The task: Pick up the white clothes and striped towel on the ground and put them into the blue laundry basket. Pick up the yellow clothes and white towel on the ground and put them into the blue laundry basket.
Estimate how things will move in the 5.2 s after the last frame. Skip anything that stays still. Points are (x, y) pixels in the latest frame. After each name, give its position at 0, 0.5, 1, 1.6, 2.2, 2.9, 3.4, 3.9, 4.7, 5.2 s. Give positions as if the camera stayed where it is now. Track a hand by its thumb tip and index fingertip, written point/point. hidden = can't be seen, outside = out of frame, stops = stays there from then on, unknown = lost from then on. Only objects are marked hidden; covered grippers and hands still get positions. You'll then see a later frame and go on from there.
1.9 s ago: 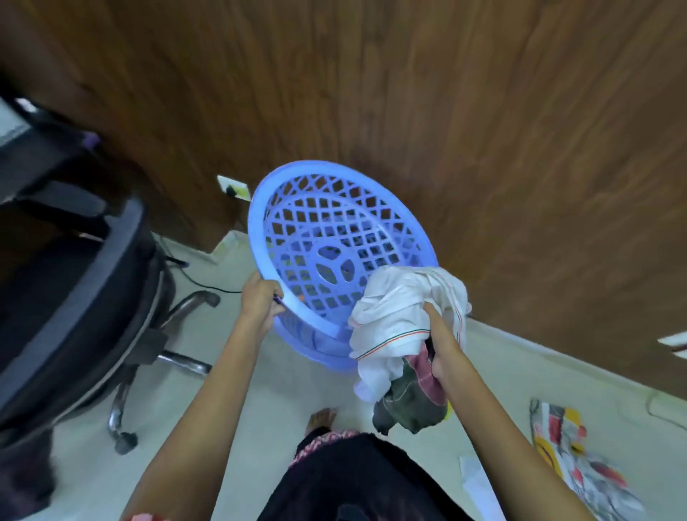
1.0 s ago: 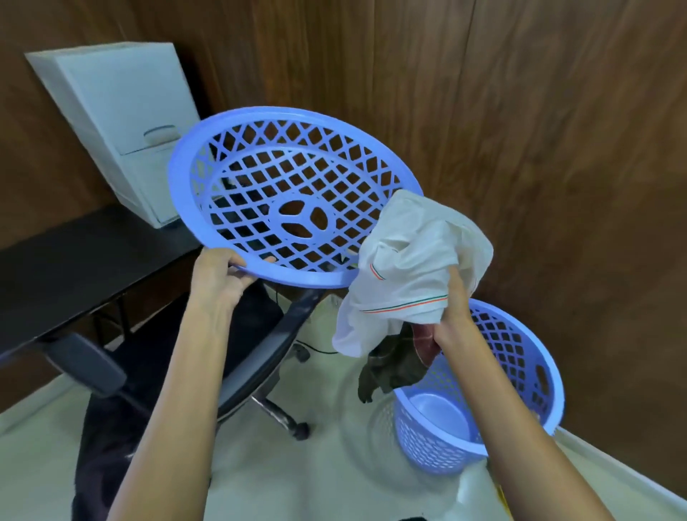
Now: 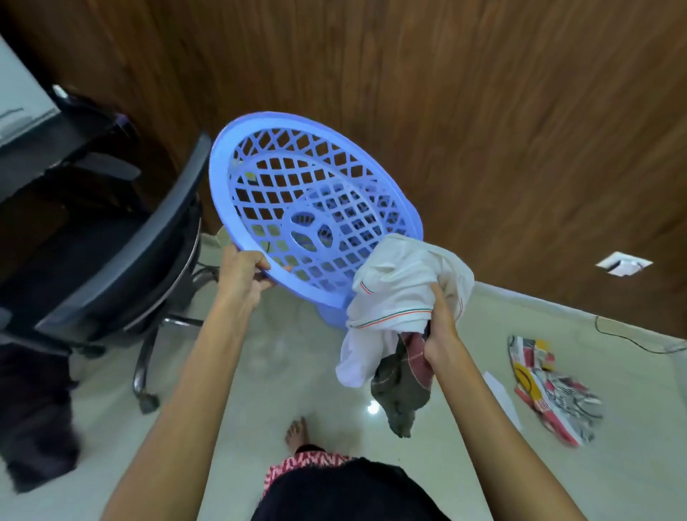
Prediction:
white garment with thin striped border: (399, 301) (319, 346) (256, 344) (256, 350) (332, 203) (348, 163) (359, 147) (359, 147) hidden hidden
green, pink and grey striped towel: (403, 381) (376, 427) (332, 430) (338, 431) (359, 299) (390, 208) (356, 193) (364, 248) stops
round blue lattice basket lid: (313, 213) (276, 312) (245, 408) (273, 387) stops
left hand: (265, 268)/(257, 230) (211, 373)/(208, 361) (208, 389)/(204, 385) (230, 392)/(234, 377) (341, 243)/(342, 237) (352, 204)/(325, 181) (349, 181)/(352, 172) (380, 212)/(385, 210) (519, 291)/(525, 291) (473, 350)/(481, 351)
right hand: (426, 278)/(408, 280) (363, 328)/(354, 333) (304, 334)/(303, 345) (304, 347)/(303, 353) (359, 227)/(354, 229) (396, 180)/(399, 167) (392, 185)/(394, 176) (417, 227)/(419, 220) (532, 342)/(540, 343) (483, 389)/(508, 406)

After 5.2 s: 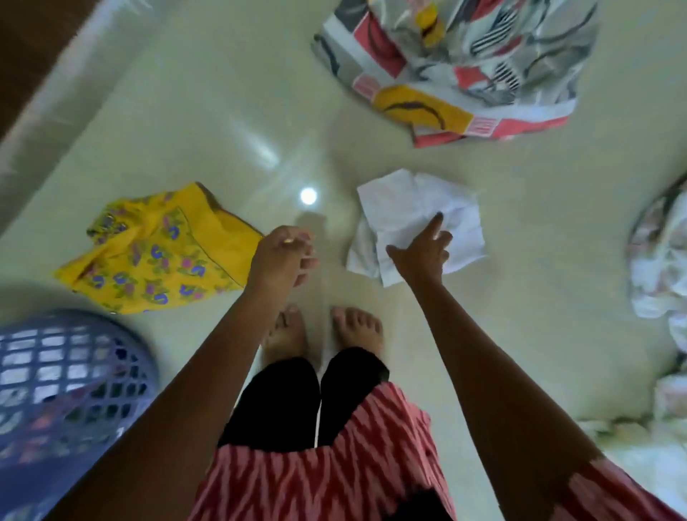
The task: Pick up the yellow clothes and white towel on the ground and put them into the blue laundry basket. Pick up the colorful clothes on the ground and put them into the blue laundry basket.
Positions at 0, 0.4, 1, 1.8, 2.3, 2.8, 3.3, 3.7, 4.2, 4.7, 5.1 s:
yellow floral cloth: (166, 252) (166, 252) (241, 290) hidden outside outside stops
small white towel: (416, 223) (326, 248) (308, 265) hidden hidden outside outside stops
grey, pink and yellow patterned cloth: (462, 64) (462, 64) (462, 64) (462, 64) (462, 64) (462, 64) (462, 64) (462, 64) (462, 64) (464, 36) outside
left hand: (301, 244)/(314, 238) (251, 269)/(243, 248) (209, 282)/(200, 282) unknown
right hand: (388, 246)/(442, 214) (333, 255)/(333, 246) (295, 262)/(300, 247) unknown

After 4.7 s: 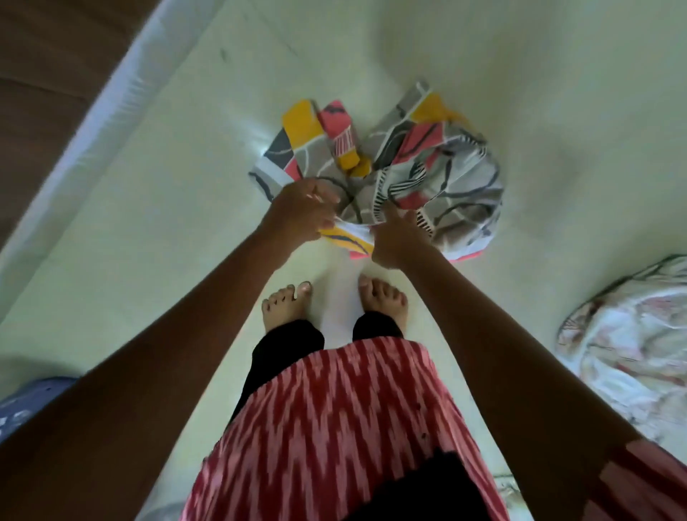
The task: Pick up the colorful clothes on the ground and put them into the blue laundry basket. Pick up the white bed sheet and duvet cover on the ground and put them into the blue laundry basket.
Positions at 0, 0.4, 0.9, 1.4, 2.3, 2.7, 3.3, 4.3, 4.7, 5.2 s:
grey, pink and yellow patterned cloth: (386, 177) (364, 212) hidden hidden hidden outside outside hidden hidden hidden
left hand: (330, 215)/(339, 205) (257, 315)/(250, 309) unknown
right hand: (378, 248)/(376, 232) (372, 304)/(367, 283) unknown

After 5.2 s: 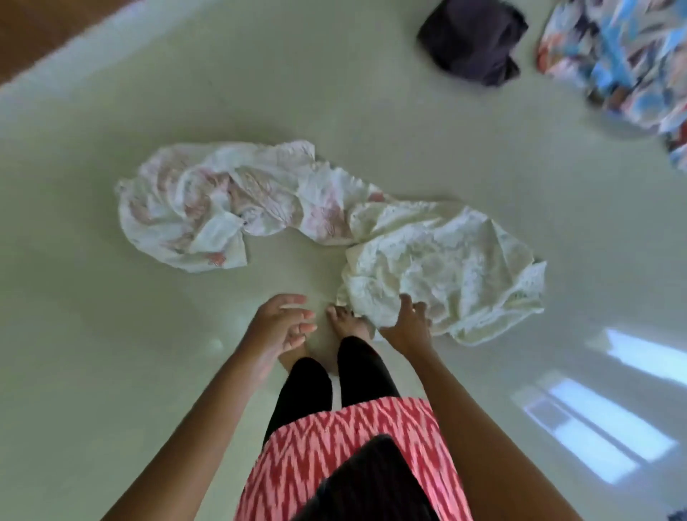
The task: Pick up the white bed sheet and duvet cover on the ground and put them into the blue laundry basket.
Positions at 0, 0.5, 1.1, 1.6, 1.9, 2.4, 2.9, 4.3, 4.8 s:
cream eyelet cloth: (442, 269) (429, 268) (249, 347) (249, 317) (232, 351) outside hidden outside outside
white cloth with pink flowers: (242, 202) (242, 202) (242, 202) (242, 206) (236, 237) (197, 396) outside outside outside
left hand: (304, 316)/(309, 301) (330, 290)/(328, 283) (225, 338)/(203, 346) (229, 299)/(219, 300) (201, 348)/(199, 349) outside unknown
right hand: (381, 327)/(401, 297) (374, 286)/(388, 288) (305, 269)/(304, 254) (251, 226)/(228, 209) (244, 261)/(239, 252) outside/(109, 492) unknown

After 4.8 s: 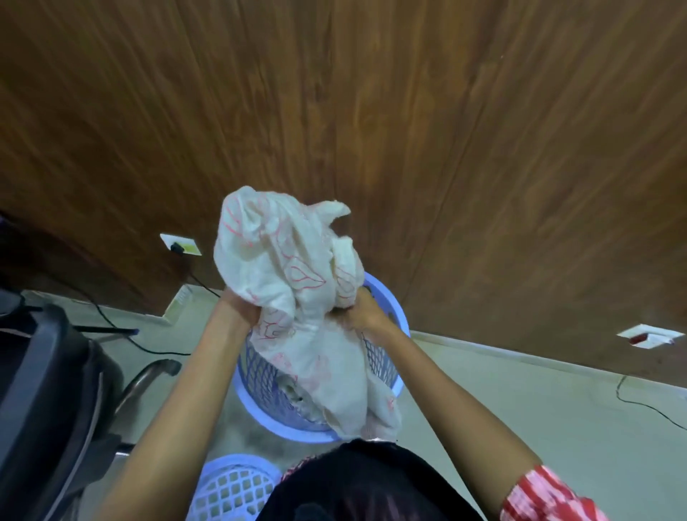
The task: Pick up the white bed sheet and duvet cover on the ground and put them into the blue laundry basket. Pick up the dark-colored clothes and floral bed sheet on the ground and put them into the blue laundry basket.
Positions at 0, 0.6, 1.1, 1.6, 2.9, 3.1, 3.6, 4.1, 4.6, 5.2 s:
white cloth with pink flowers: (301, 301) (313, 318) (322, 370) (322, 370) hidden hidden hidden hidden hidden hidden
left hand: (218, 234)/(234, 247) (283, 285)/(301, 289) (306, 342)/(318, 330) (473, 475)/(502, 475) unknown
right hand: (327, 315)/(326, 286) (352, 321)/(344, 302) (369, 355)/(361, 345) outside unknown

